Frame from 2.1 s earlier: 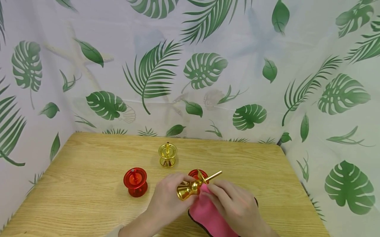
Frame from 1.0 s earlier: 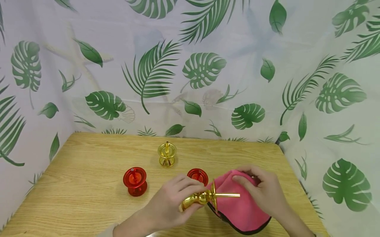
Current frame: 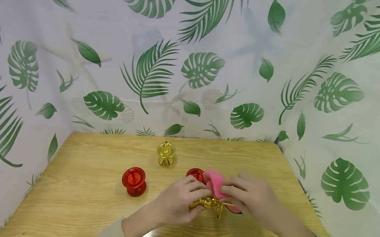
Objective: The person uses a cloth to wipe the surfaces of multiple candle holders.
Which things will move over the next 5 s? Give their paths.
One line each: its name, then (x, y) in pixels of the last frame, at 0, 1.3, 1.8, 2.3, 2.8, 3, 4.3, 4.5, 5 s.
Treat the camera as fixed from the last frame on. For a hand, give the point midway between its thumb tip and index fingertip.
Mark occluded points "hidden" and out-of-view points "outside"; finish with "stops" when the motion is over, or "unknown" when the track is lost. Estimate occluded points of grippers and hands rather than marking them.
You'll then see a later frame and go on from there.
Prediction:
gold candle holder: (211, 203) (213, 206) (208, 202) (207, 203) (202, 197) (199, 189) (204, 183) stops
pink cloth with black trim: (221, 188) (236, 210) (228, 188) (217, 190) (228, 201) (227, 199) (220, 202) (221, 203) (220, 195)
left hand: (213, 194) (215, 197) (213, 195) (211, 195) (206, 192) (204, 186) (207, 170) stops
right hand: (223, 191) (222, 184) (223, 200) (220, 193) (231, 170) (232, 167) (225, 171) (221, 173) (216, 178)

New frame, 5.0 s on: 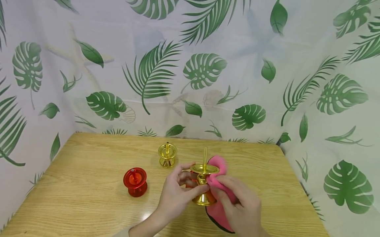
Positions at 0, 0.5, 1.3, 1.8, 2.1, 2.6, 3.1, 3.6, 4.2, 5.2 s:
gold candle holder: (204, 182) (207, 183) (206, 186) (204, 186) (206, 188) (206, 186) (208, 188) (206, 187) (193, 182) (123, 147)
pink cloth with black trim: (221, 196) (223, 202) (225, 203) (222, 196) (224, 206) (224, 206) (226, 207) (225, 200) (227, 204) (238, 199)
left hand: (207, 170) (208, 170) (209, 175) (208, 174) (209, 176) (209, 173) (211, 173) (209, 173) (195, 171) (131, 144)
right hand: (217, 179) (224, 175) (221, 178) (217, 185) (220, 178) (222, 177) (222, 178) (221, 183) (232, 173) (244, 164)

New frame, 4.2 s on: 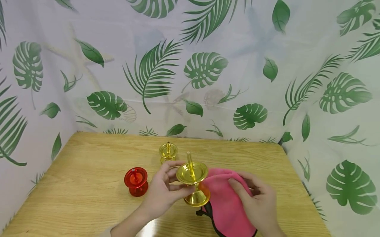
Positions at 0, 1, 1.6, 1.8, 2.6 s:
gold candle holder: (194, 182) (124, 147) (118, 153) (118, 155) (117, 159)
pink cloth with black trim: (229, 204) (239, 199) (239, 185) (237, 179) (241, 183)
left hand: (196, 171) (132, 143) (125, 148) (125, 150) (124, 155)
right hand: (233, 173) (245, 164) (246, 154) (246, 150) (252, 159)

